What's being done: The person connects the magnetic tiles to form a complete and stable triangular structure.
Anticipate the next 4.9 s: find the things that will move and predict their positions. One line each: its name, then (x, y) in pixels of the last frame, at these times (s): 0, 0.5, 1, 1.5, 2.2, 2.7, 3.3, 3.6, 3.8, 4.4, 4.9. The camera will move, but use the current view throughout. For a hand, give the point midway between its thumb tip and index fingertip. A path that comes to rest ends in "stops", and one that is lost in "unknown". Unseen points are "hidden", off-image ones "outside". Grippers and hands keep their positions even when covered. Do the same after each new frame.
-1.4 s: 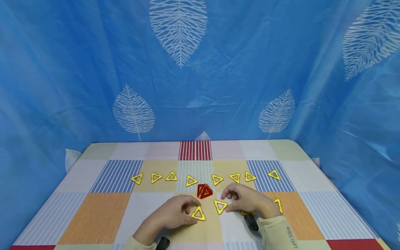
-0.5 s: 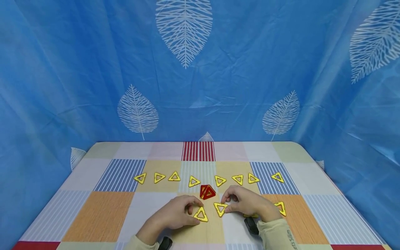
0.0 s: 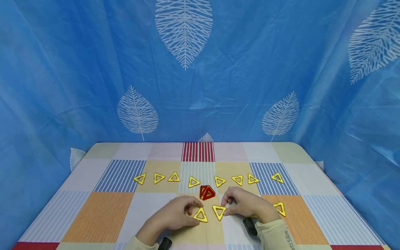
yellow and red triangular magnetic tile: (201, 216) (201, 216) (201, 216) (201, 216) (202, 215) (210, 212) stops
yellow and red triangular magnetic tile: (219, 211) (216, 206) (212, 210) (208, 212) (207, 211) (215, 207) stops
left hand: (203, 218) (203, 218) (204, 218) (205, 218) (204, 217) (201, 212) (193, 188) (193, 185) stops
right hand: (224, 211) (221, 206) (212, 210) (207, 215) (207, 217) (213, 212) stops

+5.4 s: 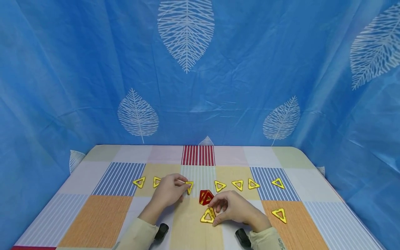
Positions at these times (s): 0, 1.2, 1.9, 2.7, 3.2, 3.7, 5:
yellow and red triangular magnetic tile: (189, 187) (190, 203) (199, 209) (202, 210) (204, 211) (206, 212) (210, 221)
left hand: (189, 185) (196, 202) (204, 210) (207, 212) (208, 214) (207, 214) (201, 214)

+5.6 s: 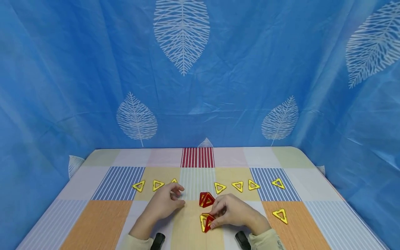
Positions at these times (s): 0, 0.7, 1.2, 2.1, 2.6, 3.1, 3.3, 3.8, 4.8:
yellow and red triangular magnetic tile: (174, 182) (174, 182) (174, 185) (176, 182) (180, 186) (188, 196) (191, 202) (201, 217) (205, 215)
left hand: (186, 198) (174, 186) (173, 187) (175, 183) (180, 186) (191, 193) (196, 200) (206, 217) (209, 218)

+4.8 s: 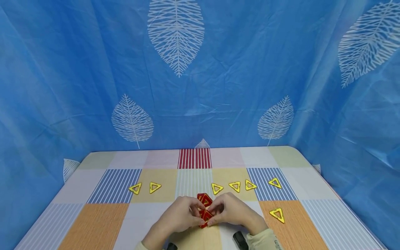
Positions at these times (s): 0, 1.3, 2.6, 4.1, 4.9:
yellow and red triangular magnetic tile: (136, 189) (136, 189) (136, 189) (137, 192) (151, 190)
left hand: (206, 219) (203, 216) (140, 189) (139, 193) (154, 192)

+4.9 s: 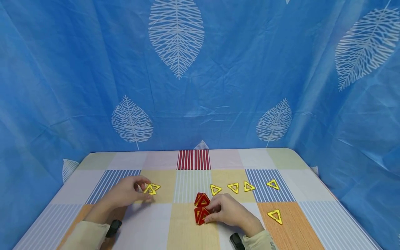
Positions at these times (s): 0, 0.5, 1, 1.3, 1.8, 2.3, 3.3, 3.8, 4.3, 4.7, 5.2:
yellow and red triangular magnetic tile: (150, 190) (186, 212) (201, 235) stops
left hand: (153, 193) (189, 215) (202, 238) (205, 241) (203, 241) stops
right hand: (204, 219) (203, 216) (203, 213) (203, 212) (205, 211) (224, 201) (253, 187) stops

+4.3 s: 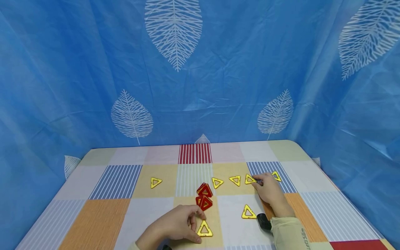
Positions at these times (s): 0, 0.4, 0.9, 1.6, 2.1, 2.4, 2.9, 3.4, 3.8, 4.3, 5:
yellow and red triangular magnetic tile: (249, 179) (249, 179) (249, 180) (247, 179) (242, 179) (232, 187) (218, 208) (212, 218) (210, 219) stops
right hand: (255, 182) (255, 182) (255, 182) (252, 177) (246, 175) (235, 185) (221, 205) (215, 215) (211, 219) (210, 224) (210, 225)

